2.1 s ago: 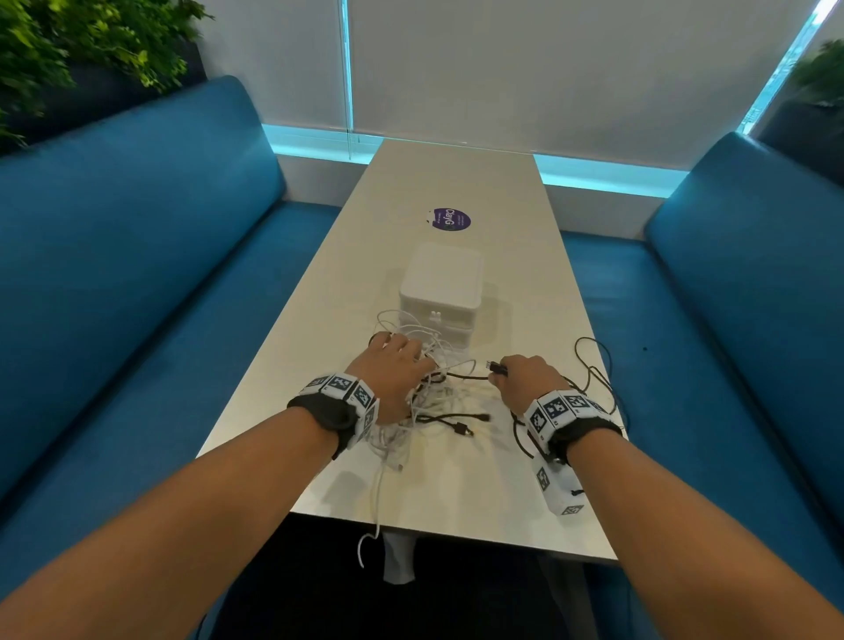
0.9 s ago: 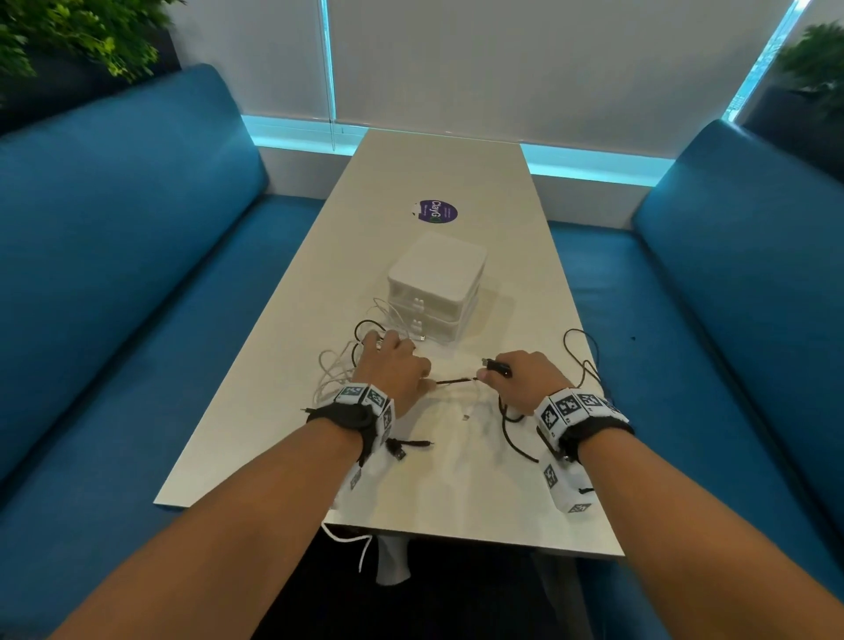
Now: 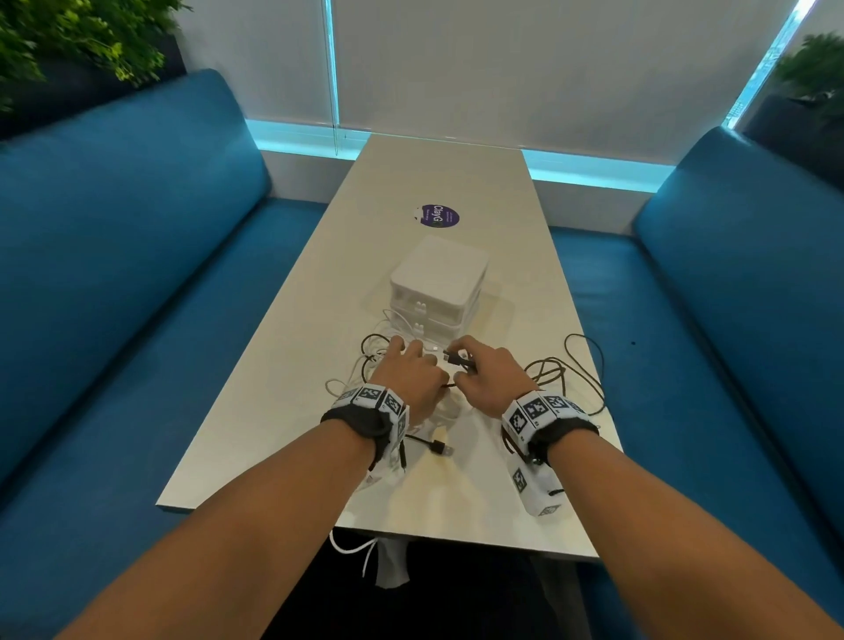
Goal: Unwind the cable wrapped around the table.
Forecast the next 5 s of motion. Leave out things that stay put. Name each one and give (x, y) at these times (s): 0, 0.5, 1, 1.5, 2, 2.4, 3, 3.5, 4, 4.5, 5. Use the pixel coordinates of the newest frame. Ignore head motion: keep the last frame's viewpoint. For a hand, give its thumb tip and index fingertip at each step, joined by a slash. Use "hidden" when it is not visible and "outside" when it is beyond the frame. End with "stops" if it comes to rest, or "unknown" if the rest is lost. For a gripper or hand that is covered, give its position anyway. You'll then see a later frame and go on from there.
tangled bundle of white and black cables: (386, 376) (345, 369) (357, 373) (359, 374) (356, 371) (349, 368) (349, 371) (349, 371) (352, 366) stops
long black USB cable: (547, 375) (532, 390) (544, 379) (540, 381) (540, 382) (534, 378) (546, 377) (540, 381) (536, 382) (548, 382) (537, 382)
white USB cable: hidden (428, 427) (428, 427) (426, 442) (465, 373) (486, 355) (494, 378) (481, 393) (466, 401) (459, 385) (504, 389)
left hand: (447, 386)/(436, 382) (383, 371)/(389, 369) (398, 367)/(406, 369) (414, 407)/(414, 391) (407, 378)/(441, 345) (437, 353)/(427, 359) (460, 379)/(449, 387) (437, 388)/(441, 397) (415, 389)/(418, 391) (420, 387)/(440, 389) (417, 379)/(418, 381)
right hand: (460, 374)/(448, 355) (531, 372)/(536, 379) (452, 393)/(454, 391) (437, 411)/(449, 405) (480, 382)/(494, 380) (496, 349)/(500, 364) (470, 338)/(485, 364) (474, 349)/(474, 371) (492, 386)/(494, 387) (455, 383)/(454, 398) (510, 376)/(518, 377)

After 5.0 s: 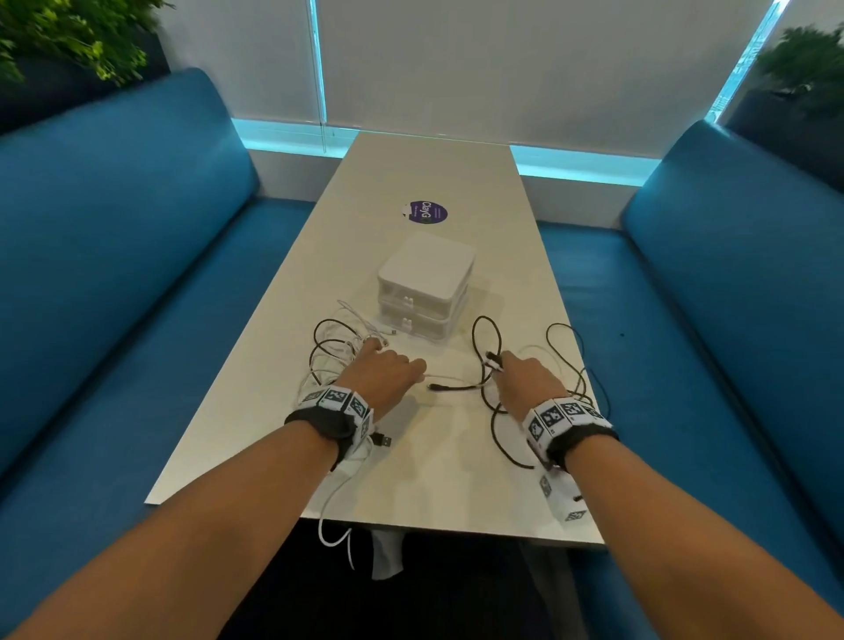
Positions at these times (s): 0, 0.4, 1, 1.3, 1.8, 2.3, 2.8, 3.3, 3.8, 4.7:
tangled bundle of white and black cables: (346, 362) (350, 361) (366, 370) (367, 383) (369, 388) (378, 395) (375, 398) (379, 399) (391, 395) (394, 396)
white USB cable: (481, 375) (466, 371) (485, 369) (505, 356) (496, 363) (497, 373) (521, 358) (521, 357) (536, 353) (541, 361)
left hand: (405, 373)/(407, 375) (413, 376)/(423, 366) (412, 375)/(417, 370) (398, 383)/(405, 379) (404, 387)/(415, 381) (420, 386)/(419, 381) (421, 379)/(421, 378) (429, 377)/(424, 377) (419, 360)/(421, 352) (435, 476)/(446, 421)
right hand: (497, 368)/(506, 369) (451, 370)/(447, 384) (448, 370)/(447, 379) (472, 377)/(474, 381) (451, 355)/(456, 325) (441, 378)/(434, 379) (487, 374)/(491, 379) (450, 377)/(454, 391) (462, 369)/(472, 385) (477, 370)/(490, 383)

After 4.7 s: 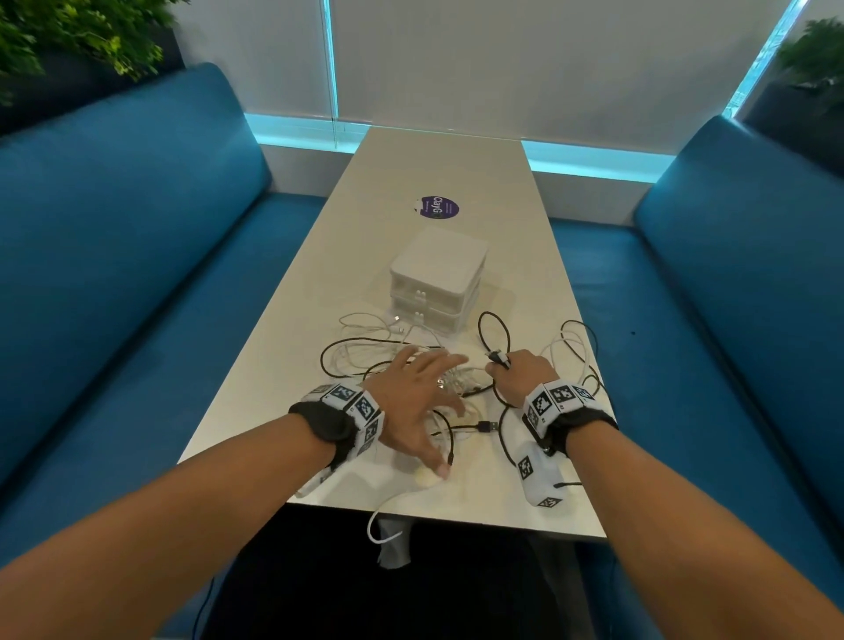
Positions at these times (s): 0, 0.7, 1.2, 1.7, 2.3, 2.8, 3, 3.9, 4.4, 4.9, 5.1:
tangled bundle of white and black cables: (407, 388) (422, 342) (417, 357) (420, 355) (418, 360) (428, 374) (407, 371) (377, 366) stops
white USB cable: (554, 356) (555, 353) (553, 351) (554, 351) (550, 349) (554, 349) (554, 351) (567, 359) (566, 357) (595, 363) (594, 368)
left hand: (447, 467)/(458, 414) (392, 325)/(420, 297) (401, 352)/(395, 339) (408, 310)/(396, 338) (418, 356)/(432, 329) (460, 339)/(455, 331) (459, 365)/(483, 347) (429, 380)/(446, 368) (437, 369)/(432, 372) (430, 364)/(426, 358) (432, 371)/(435, 366)
right hand: (489, 364)/(502, 378) (485, 360)/(499, 377) (481, 362)/(498, 377) (481, 362)/(498, 381) (482, 363)/(496, 377) (492, 365)/(504, 379) (487, 368)/(497, 379) (503, 363)/(508, 366) (492, 353)/(491, 348) (508, 354)/(512, 362) (497, 358)/(498, 356)

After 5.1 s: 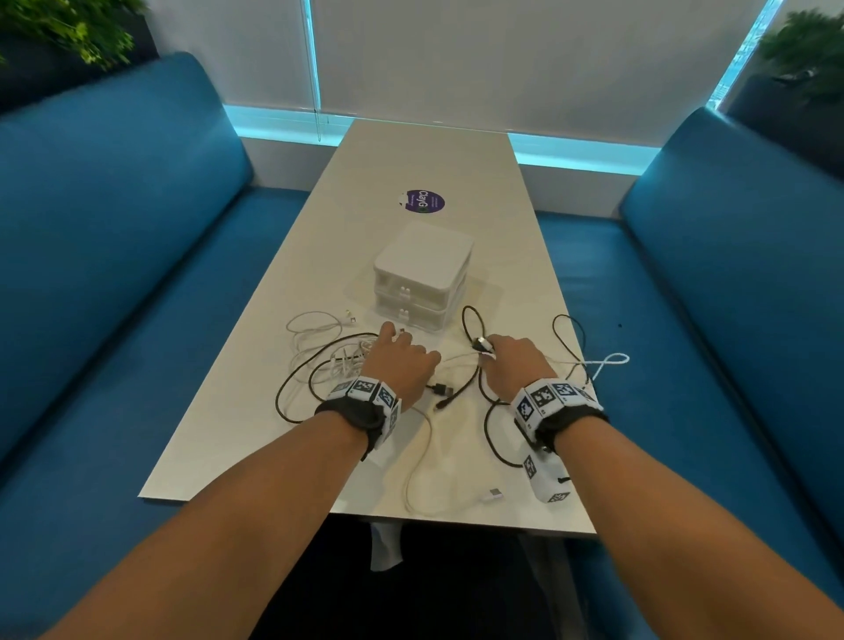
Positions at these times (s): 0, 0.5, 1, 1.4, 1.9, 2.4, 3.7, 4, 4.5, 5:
tangled bundle of white and black cables: (356, 369) (336, 365) (340, 367) (370, 372) (368, 384) (369, 378) (359, 361) (369, 359) (358, 354) (360, 356)
long black USB cable: (510, 371) (533, 368) (558, 359) (551, 355) (554, 357) (554, 358) (553, 356) (554, 355) (557, 354) (560, 359)
white USB cable: (580, 363) (571, 359) (581, 362) (569, 352) (555, 350) (553, 351) (529, 346) (527, 345) (519, 343) (511, 351)
left hand: (418, 369)/(420, 364) (414, 371)/(402, 356) (421, 417)/(414, 375) (373, 309)/(375, 307) (360, 344)/(355, 334) (357, 341)/(367, 331) (413, 410)/(400, 407) (376, 375)/(366, 377) (448, 372)/(443, 353) (437, 362)/(437, 364)
right hand: (483, 355)/(485, 352) (509, 380)/(505, 380) (474, 378)/(469, 368) (464, 353)/(463, 359) (454, 361)/(454, 369) (446, 364)/(453, 374) (452, 352)/(464, 355) (454, 350)/(467, 352) (447, 339)/(460, 345) (436, 341)/(446, 361)

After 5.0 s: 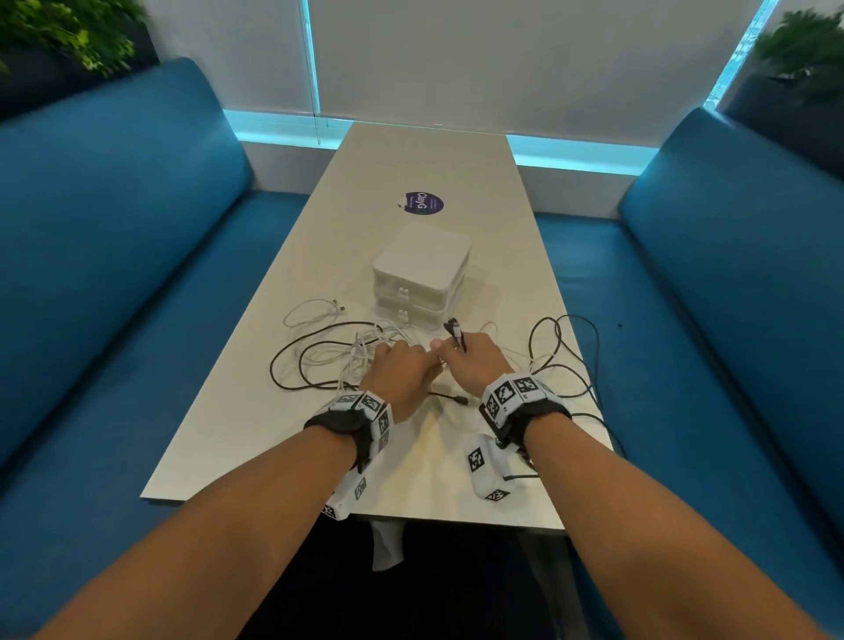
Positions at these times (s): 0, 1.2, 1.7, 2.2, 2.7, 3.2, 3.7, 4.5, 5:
tangled bundle of white and black cables: (360, 356) (356, 361) (358, 363) (361, 365) (354, 373) (357, 375) (352, 382) (359, 393) (360, 397)
white USB cable: (509, 350) (508, 349) (511, 349) (499, 350) (503, 340) (493, 344) stops
left hand: (436, 362)/(436, 364) (431, 388)/(421, 387) (417, 366)/(410, 369) (413, 361)/(423, 370) (399, 362)/(403, 364) (419, 361)/(412, 363) (409, 365)/(405, 363) (407, 353)/(401, 356) (400, 362)/(404, 358)
right hand: (435, 341)/(445, 360) (451, 330)/(441, 353) (470, 341)/(476, 358) (440, 347)/(437, 363) (477, 347)/(482, 352) (443, 352)/(442, 363) (453, 339)/(456, 311) (480, 342)/(486, 350) (460, 350)/(462, 354)

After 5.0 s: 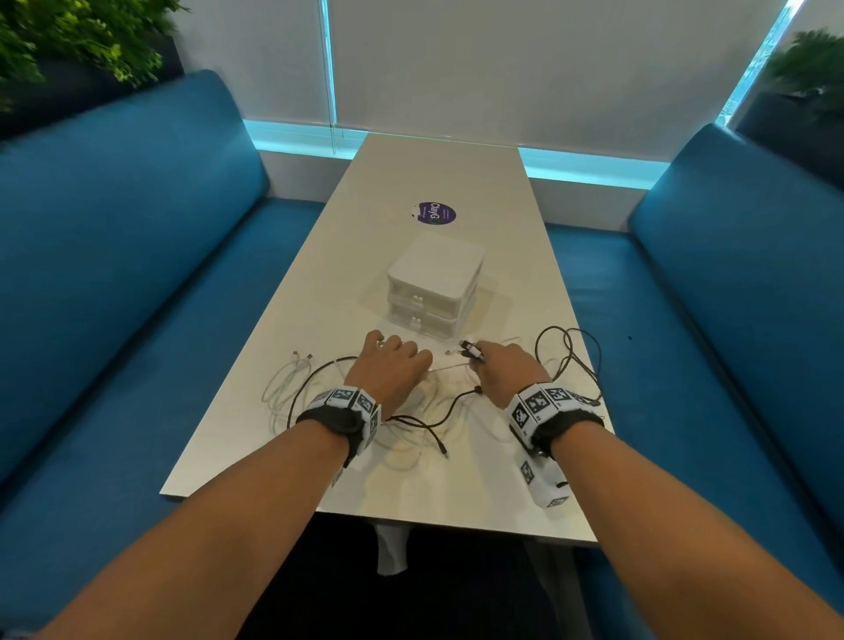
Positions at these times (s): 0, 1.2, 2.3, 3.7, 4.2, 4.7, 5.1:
tangled bundle of white and black cables: (373, 402) (380, 406) (382, 404) (387, 402) (389, 405) (355, 392) (355, 393)
white USB cable: (508, 354) (508, 351) (496, 351) (505, 351) (507, 346) (538, 352) (529, 359)
left hand: (413, 369)/(417, 365) (410, 369)/(422, 370) (413, 367)/(419, 372) (424, 369)/(436, 361) (448, 412)/(435, 361) (398, 385)/(390, 350) (394, 386)/(392, 348)
right hand: (472, 359)/(474, 363) (464, 359)/(468, 359) (435, 364)/(431, 350) (449, 367)/(451, 369) (487, 354)/(491, 361) (553, 373)/(551, 376) (530, 397)/(541, 393)

